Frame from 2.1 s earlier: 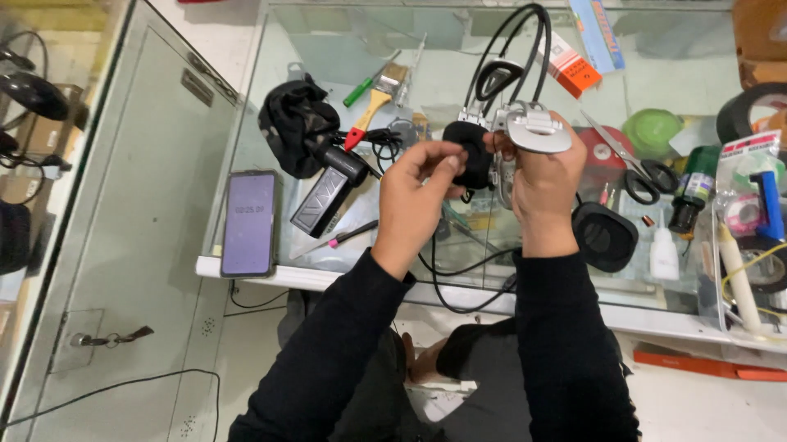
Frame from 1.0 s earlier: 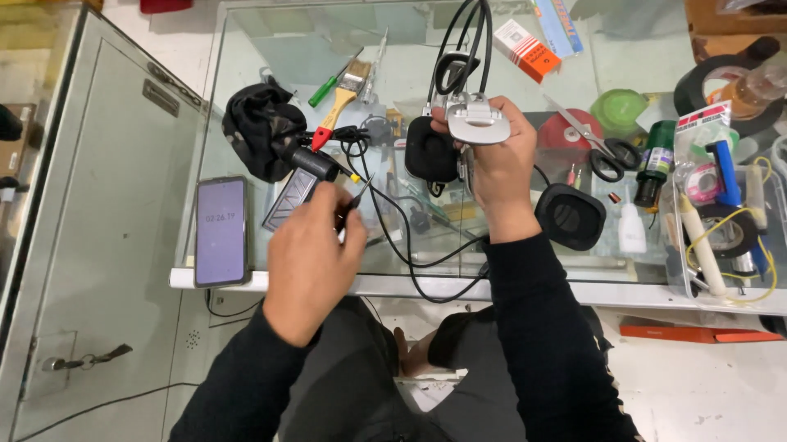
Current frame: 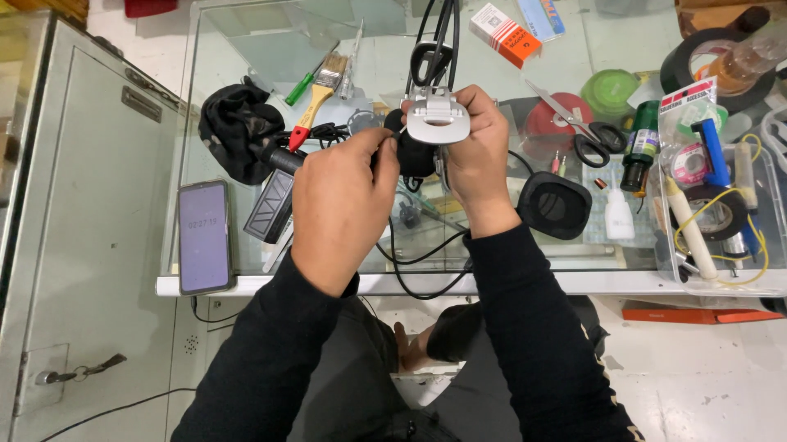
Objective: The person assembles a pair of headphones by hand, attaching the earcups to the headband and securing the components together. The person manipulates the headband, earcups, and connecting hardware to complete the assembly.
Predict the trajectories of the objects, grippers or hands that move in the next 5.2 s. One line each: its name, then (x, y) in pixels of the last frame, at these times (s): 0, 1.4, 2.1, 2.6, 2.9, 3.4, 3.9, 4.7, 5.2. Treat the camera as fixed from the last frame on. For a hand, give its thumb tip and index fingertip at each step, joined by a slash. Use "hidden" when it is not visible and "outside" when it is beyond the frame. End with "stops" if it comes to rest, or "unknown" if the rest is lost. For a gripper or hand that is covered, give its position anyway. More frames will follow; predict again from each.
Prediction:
black and silver headphone assembly: (433, 98) (409, 117) (405, 115) (404, 113) (402, 113) (400, 115) (403, 120) stops
black screwdriver with pink cap: (385, 147) hidden hidden hidden hidden hidden hidden (354, 177) hidden
left hand: (383, 143)/(390, 142) (343, 169)/(364, 178) (352, 174)/(366, 178) (367, 180)/(362, 169) (357, 176)/(365, 164) (358, 182)/(389, 184) (383, 180)/(370, 159) (350, 171)/(374, 180) (370, 178)/(368, 168)
right hand: (423, 107)/(441, 112) (406, 139)/(413, 135) (399, 140)/(408, 136) (400, 142)/(409, 137) (395, 138)/(394, 112) (384, 141)/(382, 120) (384, 141)/(385, 123) (383, 146)/(386, 123) (386, 148)/(392, 132)

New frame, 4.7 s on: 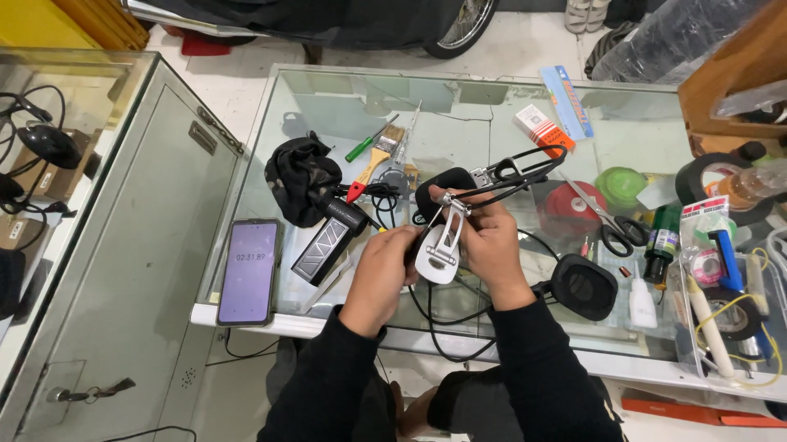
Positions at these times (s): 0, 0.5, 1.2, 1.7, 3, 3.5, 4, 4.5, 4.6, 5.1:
black and silver headphone assembly: (465, 199) (462, 199) (456, 199) (463, 196) (463, 198) (467, 197) (481, 193) (472, 185) (472, 190) (436, 205)
black screwdriver with pink cap: (418, 238) hidden hidden hidden hidden hidden (401, 246) (397, 244) (402, 244) (368, 230)
left hand: (412, 232)/(432, 242) (430, 240)/(427, 231) (412, 212)/(421, 209) (401, 210)/(421, 198) (420, 206)/(403, 224) (430, 215)/(419, 219) (404, 251)/(411, 234) (393, 259)/(403, 240) (397, 261)/(408, 239) (366, 234)/(378, 224)
right hand: (444, 214)/(449, 195) (443, 215)/(450, 202) (452, 220)/(451, 198) (453, 215)/(454, 194) (450, 218)/(458, 191) (451, 217)/(462, 186) (478, 201)/(474, 188) (474, 201)/(472, 183) (472, 201)/(471, 186) (417, 236)/(417, 230)

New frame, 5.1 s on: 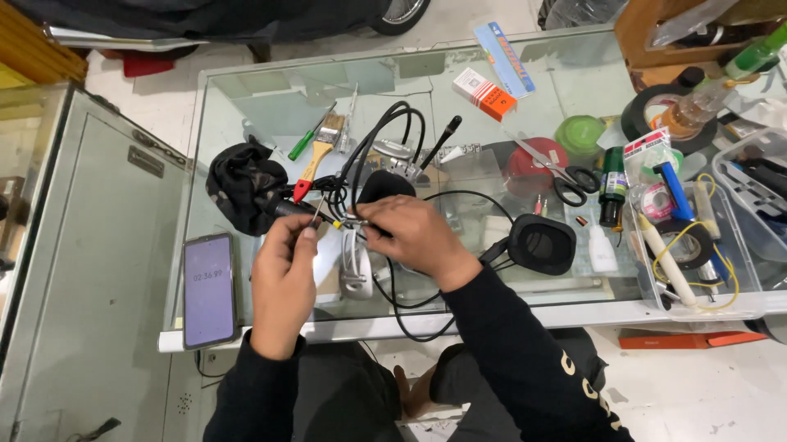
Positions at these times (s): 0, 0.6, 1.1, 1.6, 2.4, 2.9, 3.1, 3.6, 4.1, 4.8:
black and silver headphone assembly: (375, 190) (387, 188) (381, 187) (384, 190) (392, 174) (397, 164) (403, 154) (400, 156) (395, 163) (407, 159)
black screwdriver with pink cap: (307, 228) (343, 242) (334, 260) hidden hidden hidden (323, 261) stops
left hand: (304, 233)/(316, 221) (338, 256)/(339, 236) (348, 249)/(341, 224) (330, 248)/(337, 229) (347, 248)/(343, 246) (353, 215)/(353, 182) (397, 181)/(377, 147) (401, 168)/(370, 141) (396, 178)/(379, 153) (385, 226)/(355, 169)
right hand: (362, 225)/(361, 219) (384, 206)/(381, 197) (381, 204)/(384, 195) (376, 210)/(383, 202) (385, 192)/(386, 181) (399, 178)/(394, 156) (423, 162)/(400, 150) (410, 164)/(402, 143) (409, 172)/(396, 153) (420, 159)/(409, 147)

